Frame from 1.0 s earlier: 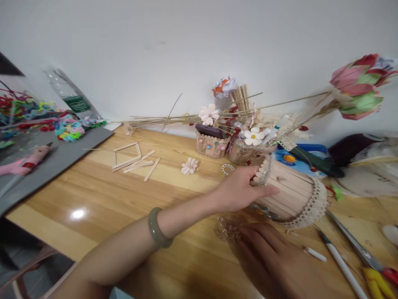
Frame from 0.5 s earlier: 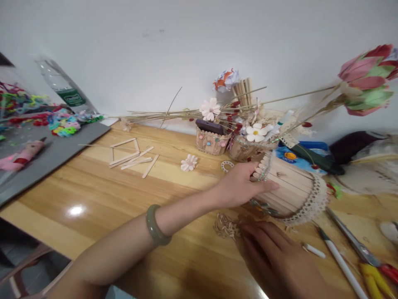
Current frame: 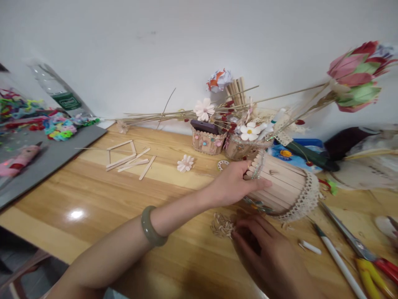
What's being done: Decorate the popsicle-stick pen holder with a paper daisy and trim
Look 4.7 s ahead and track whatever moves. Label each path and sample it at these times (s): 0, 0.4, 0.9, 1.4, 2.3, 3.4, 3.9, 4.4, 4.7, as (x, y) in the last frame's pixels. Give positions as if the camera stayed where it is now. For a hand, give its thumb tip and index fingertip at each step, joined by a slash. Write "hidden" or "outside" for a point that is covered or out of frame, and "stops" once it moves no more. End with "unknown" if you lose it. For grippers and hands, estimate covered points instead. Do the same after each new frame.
popsicle-stick pen holder with lace trim: (283, 187) (282, 186) (289, 194) (295, 212) (303, 216) (301, 215) (301, 217) (297, 214) (301, 215)
small wood sliver: hidden hidden hidden (306, 200) (299, 205) (294, 206) (303, 206) (297, 205) (293, 205)
left hand: (272, 183)/(272, 180) (273, 185)/(272, 180) (288, 195)/(279, 189) (286, 213)/(290, 202) (289, 221)/(285, 213) stops
right hand: (238, 230)/(236, 232) (239, 230)/(238, 235) (315, 234)/(311, 228) (318, 204)/(318, 209) (314, 203)/(313, 211) (329, 205)/(315, 210) (346, 219)/(318, 213) unknown

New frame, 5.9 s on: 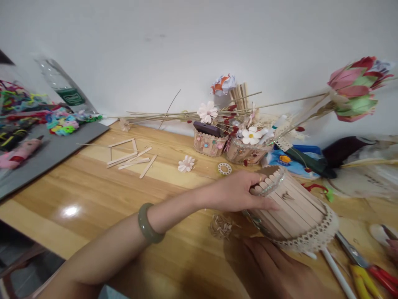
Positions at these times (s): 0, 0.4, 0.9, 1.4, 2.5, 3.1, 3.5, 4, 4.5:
popsicle-stick pen holder with lace trim: (291, 209) (290, 208) (291, 208) (293, 218) stops
small wood sliver: (288, 196) (286, 195) (288, 195) (286, 206) hidden hidden hidden hidden hidden
left hand: (283, 212)/(286, 202) (282, 209)/(288, 199) (283, 210)/(284, 202) (283, 220)/(276, 211) (283, 223)/(280, 214) (285, 223)/(282, 215) (284, 226)/(281, 216) (286, 226)/(285, 218) (285, 228)/(281, 218)
right hand: (268, 263)/(241, 245) (247, 249)/(239, 246) (249, 250)/(238, 250) unknown

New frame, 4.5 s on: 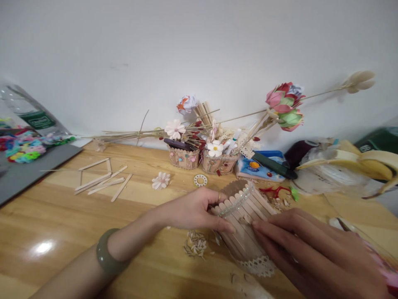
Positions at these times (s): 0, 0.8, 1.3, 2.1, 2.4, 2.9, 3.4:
left hand: (238, 237)/(237, 227) (238, 238)/(240, 228) (237, 238)/(242, 226) (237, 232)/(231, 230) (236, 229)/(236, 227) (240, 228)/(237, 224) (236, 223)/(236, 224)
right hand: (268, 233)/(257, 228) (274, 235)/(256, 228) (271, 242)/(254, 228) (276, 253)/(245, 235) (280, 260)/(244, 238) (269, 245)/(245, 230) (269, 244)/(247, 227)

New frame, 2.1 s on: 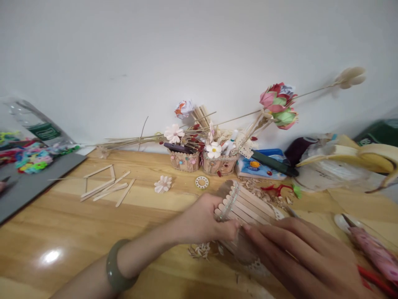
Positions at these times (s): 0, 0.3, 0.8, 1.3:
left hand: (238, 232)/(232, 230) (237, 229)/(237, 226) (240, 227)/(238, 224) (235, 222)/(236, 223)
right hand: (276, 250)/(245, 233) (280, 258)/(245, 237) (269, 243)/(246, 229) (269, 242)/(247, 226)

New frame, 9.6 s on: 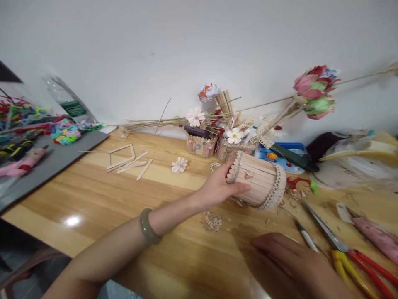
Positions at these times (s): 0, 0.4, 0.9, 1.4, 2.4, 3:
popsicle-stick pen holder with lace trim: (257, 180) (256, 179) (256, 180) (256, 180) (269, 194) (270, 193)
left hand: (261, 188)/(251, 163) (260, 186)/(250, 165) (260, 186)/(249, 166) (260, 186)/(251, 165) (269, 204)/(264, 173) (267, 205)/(266, 172)

